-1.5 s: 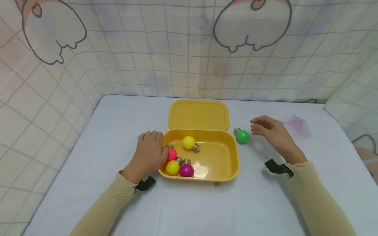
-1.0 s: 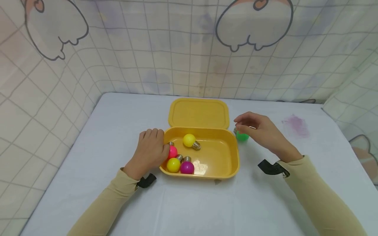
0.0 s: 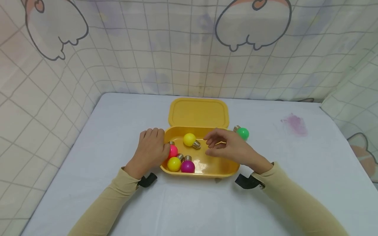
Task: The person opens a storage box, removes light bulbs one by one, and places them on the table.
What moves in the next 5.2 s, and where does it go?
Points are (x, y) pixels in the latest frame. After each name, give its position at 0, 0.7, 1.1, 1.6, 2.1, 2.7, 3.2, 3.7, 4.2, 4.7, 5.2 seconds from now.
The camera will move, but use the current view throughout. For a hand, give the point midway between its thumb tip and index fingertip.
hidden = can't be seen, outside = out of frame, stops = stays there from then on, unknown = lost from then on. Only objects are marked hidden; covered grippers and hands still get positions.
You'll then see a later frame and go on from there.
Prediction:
purple light bulb: (188, 166) (188, 166) (188, 166) (187, 166) (186, 166) (186, 166) (188, 162) (198, 155) (216, 144) (236, 129) (247, 125)
right hand: (205, 145) (190, 154) (185, 156) (185, 160) (184, 162) (183, 162) (185, 157) (196, 149) (214, 138) (234, 125) (244, 120)

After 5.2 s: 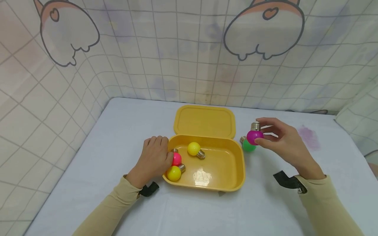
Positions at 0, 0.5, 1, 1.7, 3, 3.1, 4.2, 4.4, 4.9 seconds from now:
purple light bulb: (255, 135) (262, 134) (264, 136) (264, 140) (259, 143) stops
right hand: (252, 130) (258, 130) (263, 130) (261, 135) (255, 137) (255, 137) (249, 128) (240, 129) (219, 136)

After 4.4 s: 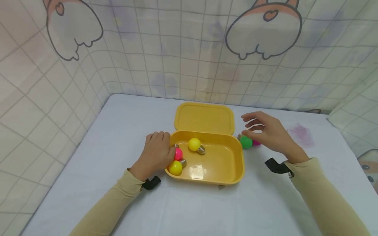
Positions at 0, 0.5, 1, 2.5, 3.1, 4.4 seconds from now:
yellow light bulb: (196, 145) (196, 145) (196, 145) (190, 147) (188, 151) (193, 152)
right hand: (240, 126) (220, 132) (203, 137) (192, 148) (189, 150) (193, 151)

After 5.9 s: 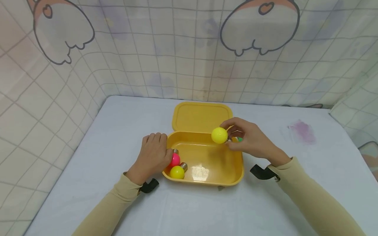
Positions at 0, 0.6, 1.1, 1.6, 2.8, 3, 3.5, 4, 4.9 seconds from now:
yellow light bulb: (221, 136) (244, 125) (259, 120) (266, 121) (267, 129) (266, 130) (264, 132) stops
right hand: (223, 136) (243, 126) (257, 122) (263, 123) (264, 130) (263, 131) (266, 129) (272, 121) (221, 130)

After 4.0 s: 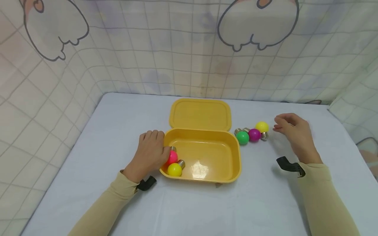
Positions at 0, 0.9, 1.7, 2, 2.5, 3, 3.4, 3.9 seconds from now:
right hand: (270, 118) (219, 128) (178, 155) (174, 162) (174, 166) (177, 167) (178, 167) (182, 164)

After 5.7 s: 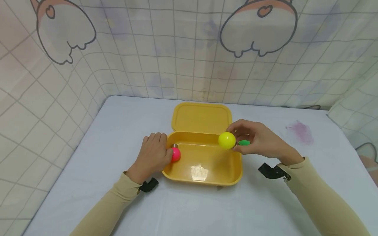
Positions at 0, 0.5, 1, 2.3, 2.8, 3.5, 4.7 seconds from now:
yellow light bulb: (228, 141) (246, 134) (260, 129) (277, 130) (275, 134) (274, 136) hidden
right hand: (228, 141) (245, 134) (258, 130) (274, 130) (274, 135) (276, 133) (237, 124)

